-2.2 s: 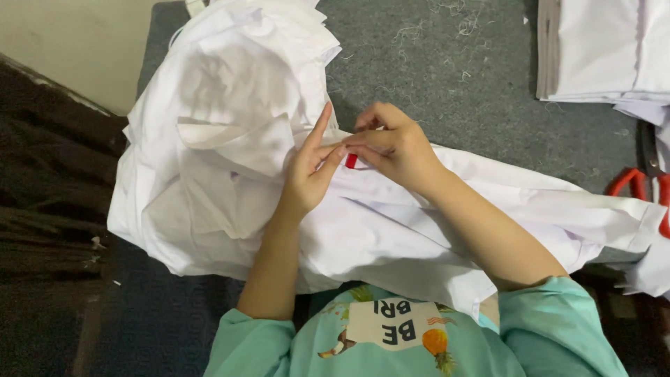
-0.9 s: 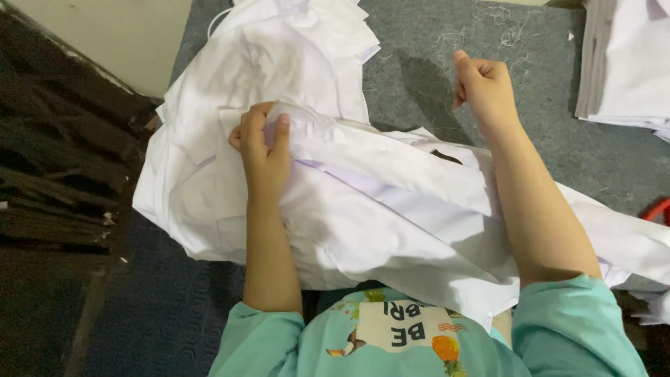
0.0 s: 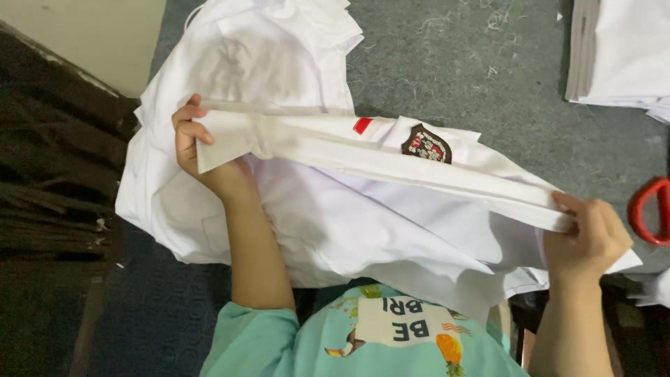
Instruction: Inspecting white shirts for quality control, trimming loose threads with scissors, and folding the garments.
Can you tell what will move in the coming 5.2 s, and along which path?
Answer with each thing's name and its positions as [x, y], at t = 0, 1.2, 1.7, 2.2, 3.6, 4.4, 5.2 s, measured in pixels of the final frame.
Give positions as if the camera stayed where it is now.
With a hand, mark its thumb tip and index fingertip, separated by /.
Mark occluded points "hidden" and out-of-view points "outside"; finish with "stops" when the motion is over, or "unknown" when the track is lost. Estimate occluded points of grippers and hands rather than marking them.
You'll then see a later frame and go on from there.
white shirt with badge: [372, 194] [427, 155] [423, 167] [417, 172] [394, 155] [385, 159] [392, 159]
red-handled scissors: [657, 197] [657, 197] [657, 197] [657, 197] outside [439, 188] [534, 104]
left hand: [209, 124]/[210, 147] [241, 6]/[254, 1] [399, 83]/[411, 61] [408, 151]/[407, 150] [385, 118]/[404, 111] [395, 104]/[396, 100] [398, 50]/[399, 53]
right hand: [575, 198]/[559, 202] outside [591, 127]/[647, 87] [440, 187]/[449, 162] outside [504, 188]/[419, 227] [512, 133]/[544, 146]

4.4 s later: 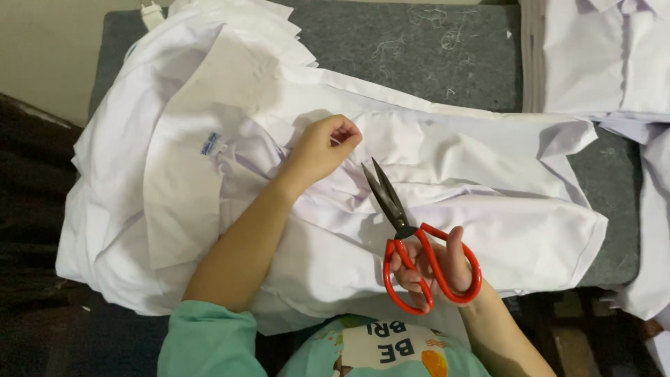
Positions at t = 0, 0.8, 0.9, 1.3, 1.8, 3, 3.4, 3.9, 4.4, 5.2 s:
red-handled scissors: [406, 232] [493, 138] [489, 122] [462, 115] [424, 136] [408, 144] [406, 145] [415, 143] [402, 153] [387, 149]
left hand: [357, 140]/[357, 135] [353, 88]/[354, 92] [363, 51]/[360, 58] [354, 57]/[353, 56] [337, 125]/[335, 123] [341, 117]/[341, 114] [343, 118]/[343, 115] [343, 114]/[343, 111] [336, 104]/[338, 102] [338, 105]/[340, 102]
right hand: [471, 226]/[391, 266] [474, 167]/[506, 178] [471, 150]/[497, 160] [451, 139]/[470, 144] [415, 179]/[442, 146] [415, 174]/[433, 152] [414, 173]/[433, 153] [416, 172]/[435, 154] [398, 194]/[420, 164] [390, 183]/[412, 166]

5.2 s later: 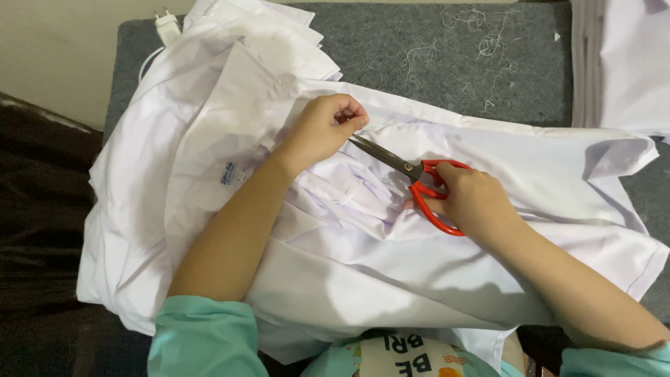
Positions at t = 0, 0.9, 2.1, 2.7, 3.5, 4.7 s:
white shirt with badge: [377, 220] [368, 217] [368, 217] [371, 223] [372, 232] [360, 216]
red-handled scissors: [416, 172] [444, 166] [668, 213] outside stops
left hand: [362, 123]/[364, 120] [360, 117]/[361, 112] [442, 50]/[459, 36] [349, 285]/[344, 245] [495, 288]/[506, 271] [492, 207]/[492, 202]
right hand: [417, 205]/[441, 187] [451, 191]/[472, 180] [661, 234]/outside [591, 264]/[590, 251] [558, 274]/[558, 268] [566, 229]/[562, 229]

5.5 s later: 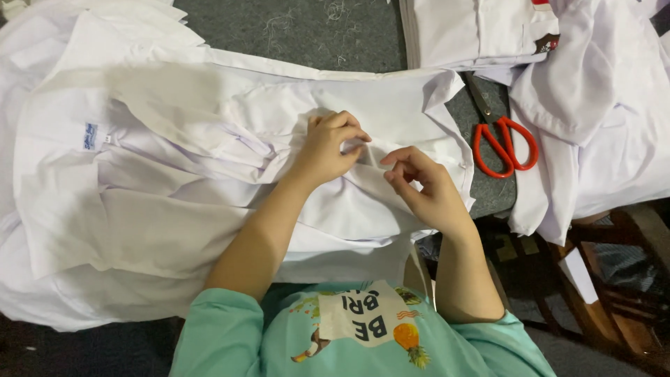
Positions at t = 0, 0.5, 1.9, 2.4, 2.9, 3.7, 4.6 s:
white shirt with badge: [251, 168] [253, 170] [259, 162] [262, 158] [264, 156] [274, 150] [274, 150]
red-handled scissors: [492, 120] [491, 122] [401, 210] [399, 201] [398, 194] [412, 187] [491, 129]
left hand: [361, 151]/[366, 142] [355, 140]/[357, 139] [353, 148]/[357, 142] [352, 148]/[355, 143] [351, 149]/[356, 145] [353, 148]/[356, 142] [327, 37]/[328, 41]
right hand: [389, 178]/[385, 162] [500, 150]/[513, 134] [421, 211]/[389, 237] [418, 197]/[388, 231] [410, 189]/[387, 226] [412, 187]/[407, 226] [410, 150]/[400, 141]

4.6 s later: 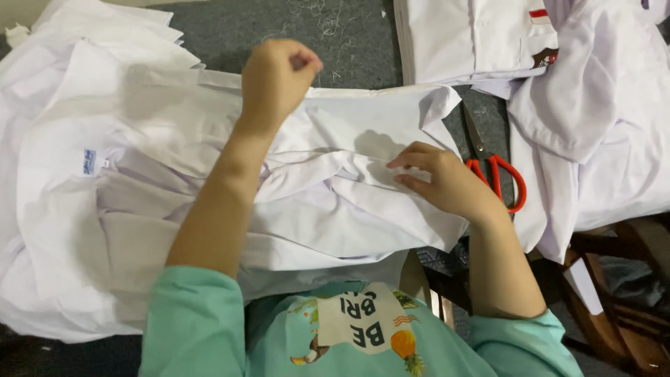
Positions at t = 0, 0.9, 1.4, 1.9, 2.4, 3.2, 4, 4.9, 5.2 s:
white shirt with badge: [262, 183] [247, 182] [246, 182] [247, 179] [249, 176] [251, 205] [251, 231] [262, 214] [257, 241]
left hand: [317, 65]/[318, 68] [366, 178]/[374, 154] [350, 177]/[366, 152] [359, 173]/[367, 158] [356, 168]/[356, 157] [216, 254]/[209, 236] [141, 251]/[130, 232] [86, 276]/[96, 301] [31, 268]/[35, 278]
right hand: [400, 177]/[390, 167] [384, 181]/[377, 161] [373, 179]/[365, 172] [366, 92]/[365, 97] [376, 19]/[387, 38] [350, 274]/[341, 254] [449, 252]/[458, 247] [473, 252]/[437, 260] [535, 251]/[489, 265]

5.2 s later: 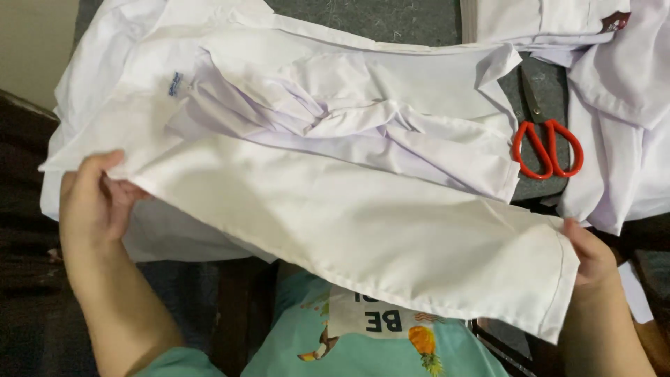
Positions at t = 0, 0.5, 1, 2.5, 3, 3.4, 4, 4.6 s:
white shirt with badge: [314, 162] [335, 119] [336, 123] [318, 138] [316, 132] [312, 130] [316, 132] [331, 131]
left hand: [120, 153]/[121, 165] [204, 119]/[187, 90] [188, 171]/[187, 190] [138, 175]/[137, 156] [130, 125]/[133, 127] [115, 126]/[114, 129] [415, 197]/[425, 166] [413, 177]/[414, 154]
right hand: [586, 209]/[534, 223] [532, 163]/[526, 166] [526, 188]/[535, 195] [498, 223]/[505, 230] [499, 204]/[489, 206] [496, 199]/[504, 219] [450, 229]/[464, 214] [521, 196]/[516, 198]

